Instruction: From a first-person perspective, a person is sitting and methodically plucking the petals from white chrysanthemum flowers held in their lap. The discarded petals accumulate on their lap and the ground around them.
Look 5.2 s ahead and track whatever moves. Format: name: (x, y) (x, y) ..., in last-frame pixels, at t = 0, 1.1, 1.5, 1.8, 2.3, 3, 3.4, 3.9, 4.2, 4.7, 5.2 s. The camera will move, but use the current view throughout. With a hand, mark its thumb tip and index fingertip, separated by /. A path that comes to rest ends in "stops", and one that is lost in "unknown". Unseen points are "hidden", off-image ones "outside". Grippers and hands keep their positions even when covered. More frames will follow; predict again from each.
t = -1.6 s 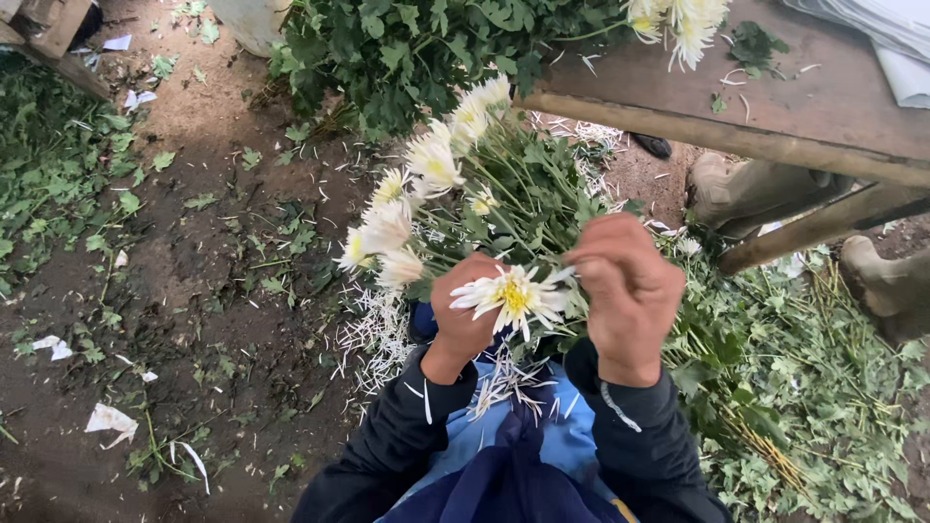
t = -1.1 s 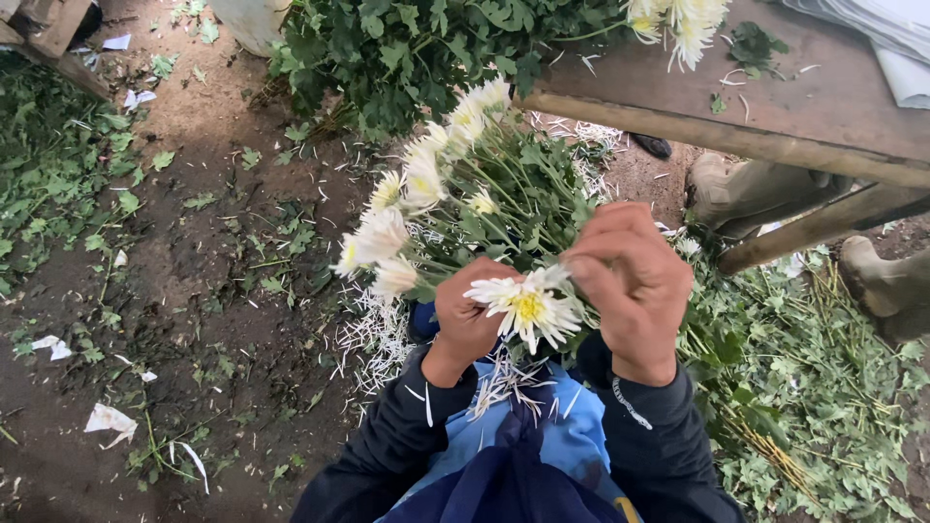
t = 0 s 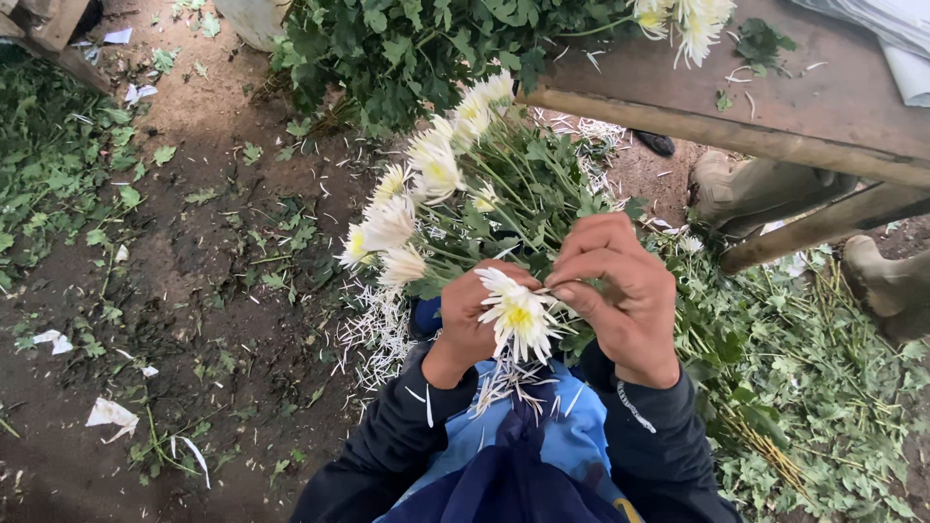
white chrysanthemum flower: (517, 315) (530, 319) (531, 320) (539, 324) (544, 337) (521, 329) (518, 328) (494, 317) (499, 315) (503, 316) (513, 320)
left hand: (530, 315)/(526, 283) (530, 297)/(542, 288) (533, 293)/(547, 287) (536, 300)/(550, 295) (531, 307)/(547, 301) (538, 313)/(540, 292) (530, 314)/(540, 294) (516, 306)/(532, 278) (519, 303)/(535, 276) (523, 303)/(540, 279) (524, 308)/(543, 284)
right hand: (553, 287)/(548, 284) (543, 303)/(539, 295) (547, 308)/(545, 302) (572, 289)/(567, 287) (546, 290)/(522, 292) (534, 312)/(532, 298) (527, 314)/(528, 300) (573, 285)/(565, 289) (525, 335)/(525, 308) (529, 344)/(523, 315) (571, 278)/(554, 288)

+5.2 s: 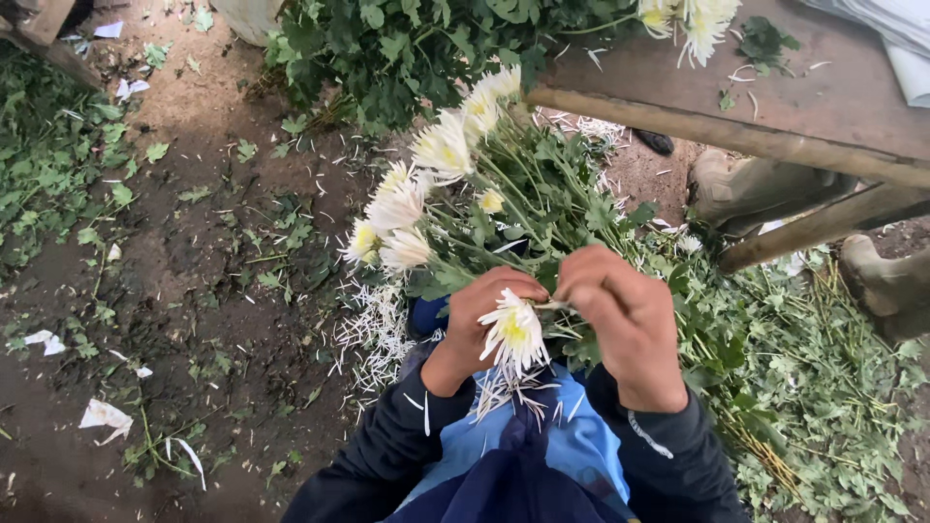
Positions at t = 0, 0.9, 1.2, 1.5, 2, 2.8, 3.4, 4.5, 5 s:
white chrysanthemum flower: (513, 330) (520, 332) (532, 241) hidden hidden hidden hidden hidden hidden
white chrysanthemum flower: hidden hidden hidden hidden (385, 227) (544, 258) (535, 231) (545, 233) (553, 239)
left hand: (525, 318)/(544, 292) (525, 309)/(537, 290) (506, 269)/(517, 255) (412, 292)/(405, 278) (425, 258)/(417, 255) (547, 289)/(540, 275) (547, 273)/(548, 269) (549, 271)/(549, 277) (564, 278)/(561, 284)
right hand: (573, 288)/(556, 298) (622, 268)/(604, 270) (522, 281)/(527, 241) (502, 281)/(498, 247) (501, 276)/(485, 264) (582, 280)/(587, 268) (585, 348)/(566, 328) (581, 271)/(577, 259) (618, 293)/(613, 289)

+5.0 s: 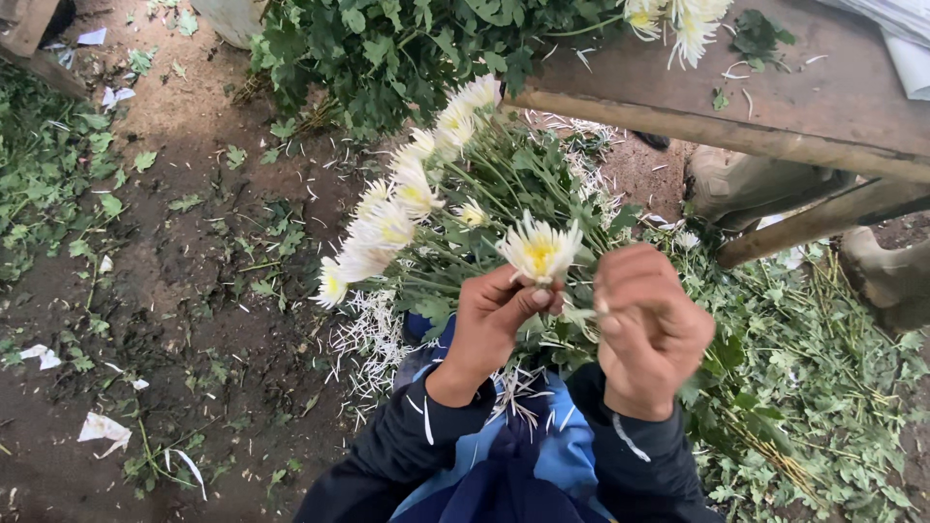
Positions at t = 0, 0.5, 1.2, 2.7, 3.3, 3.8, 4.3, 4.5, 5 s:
white chrysanthemum flower: (539, 251) (537, 253) (541, 253) (556, 245) (569, 248) stops
right hand: (605, 312)/(599, 309) (567, 268)/(569, 268) (562, 269)/(570, 266) (563, 277)/(579, 261) (632, 252)/(634, 260) (595, 260)/(598, 251) (584, 256)/(593, 243) (605, 256)/(608, 250) (584, 265)/(596, 262)

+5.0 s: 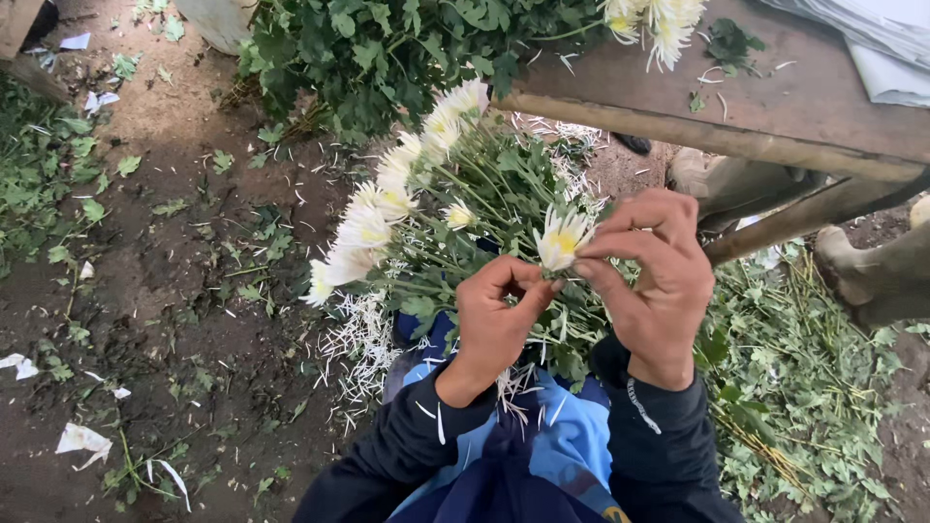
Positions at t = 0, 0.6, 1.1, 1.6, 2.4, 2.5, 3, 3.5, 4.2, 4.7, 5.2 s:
white chrysanthemum flower: (562, 240) (569, 238) (560, 235) (558, 239) (553, 304) (551, 310) (542, 317) (537, 304) (539, 311) (549, 316) (550, 315)
left hand: (557, 281)/(540, 289) (555, 276)/(540, 288) (549, 273)/(539, 287) (543, 275)/(538, 285) (530, 298)/(544, 297) (529, 303)/(543, 298) (524, 310)/(538, 303) (520, 305)/(529, 299) (521, 306)/(533, 302) (530, 310)/(543, 307) (530, 311)/(545, 302)
right hand: (572, 255)/(583, 252) (617, 248)/(619, 240) (568, 239)/(574, 239) (569, 258)/(577, 242) (616, 257)/(593, 250) (586, 272)/(565, 260) (599, 275)/(573, 263) (582, 314)/(576, 299) (619, 274)/(605, 277) (609, 240)/(598, 249) (590, 232)/(569, 241)

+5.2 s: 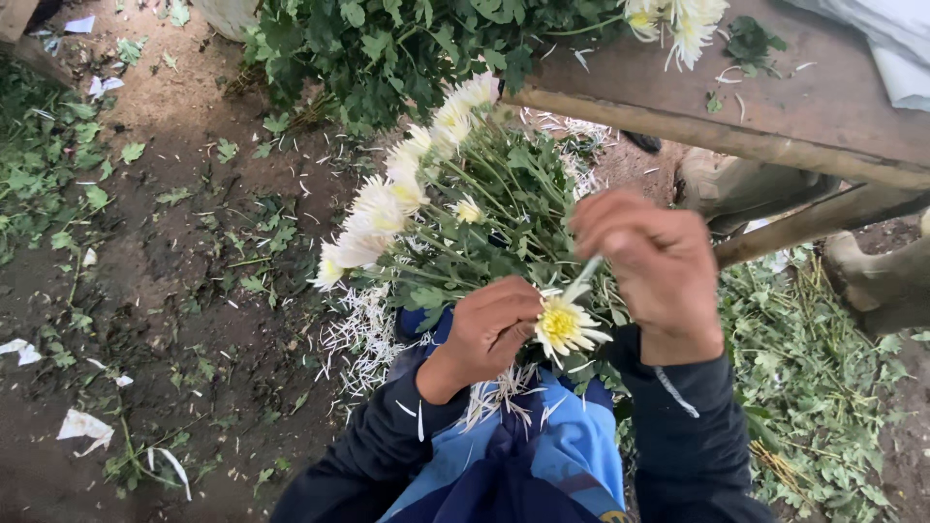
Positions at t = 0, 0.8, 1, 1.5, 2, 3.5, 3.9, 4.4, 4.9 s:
white chrysanthemum flower: (561, 323) (567, 312) (559, 304) (559, 318) (546, 324) (399, 293) stops
white chrysanthemum flower: hidden hidden hidden hidden hidden (553, 255) (546, 280) (516, 255) (501, 245)
left hand: (539, 316)/(554, 308) (541, 317)/(548, 308) (535, 314)/(542, 302) (536, 313)/(545, 301) (526, 315)/(538, 306) (539, 256)/(545, 268) (525, 274)/(533, 266) (511, 274)/(526, 263) (517, 272)/(525, 280)
right hand: (606, 238)/(583, 247) (658, 248)/(655, 248) (658, 263)/(653, 266) (654, 311)/(638, 300) (578, 307)/(574, 292) (592, 253)/(585, 235) (619, 282)/(612, 272) (561, 247)/(559, 244) (548, 228)/(549, 222)

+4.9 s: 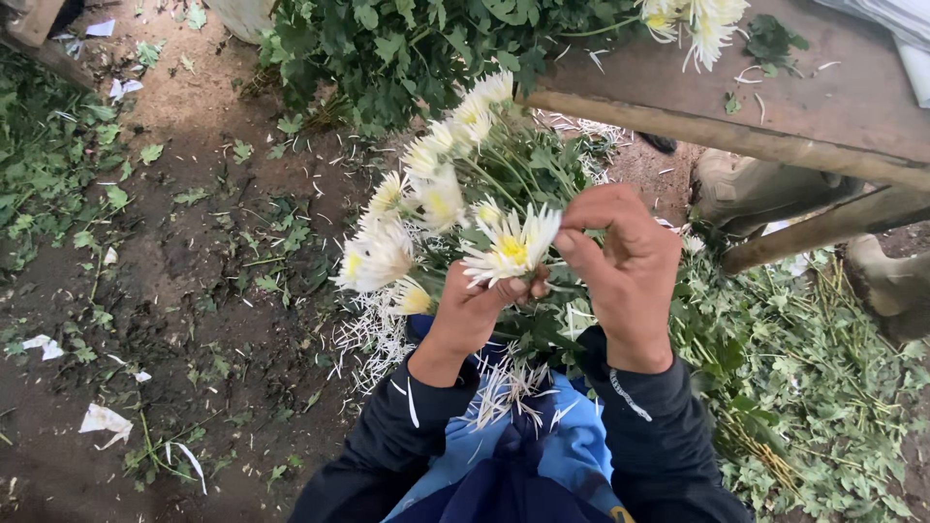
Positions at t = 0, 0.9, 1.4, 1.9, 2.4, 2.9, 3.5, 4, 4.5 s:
white chrysanthemum flower: (511, 250) (515, 261) (517, 274) (526, 285) (544, 302) (554, 313) (551, 276) (539, 273) (540, 283)
left hand: (527, 277)/(535, 285) (534, 285)/(536, 295) (531, 301)/(543, 291) (535, 306)/(547, 302) (539, 312)/(551, 312) (544, 334)/(551, 327) (534, 268)/(529, 276) (526, 272)/(520, 276) (525, 272)/(519, 281)
right hand: (559, 234)/(560, 228) (555, 255)/(553, 260) (588, 261)/(581, 247) (628, 236)/(609, 225) (593, 229)/(569, 222) (596, 212)/(576, 227) (602, 313)/(588, 314) (628, 338)/(606, 342) (565, 334)/(569, 348)

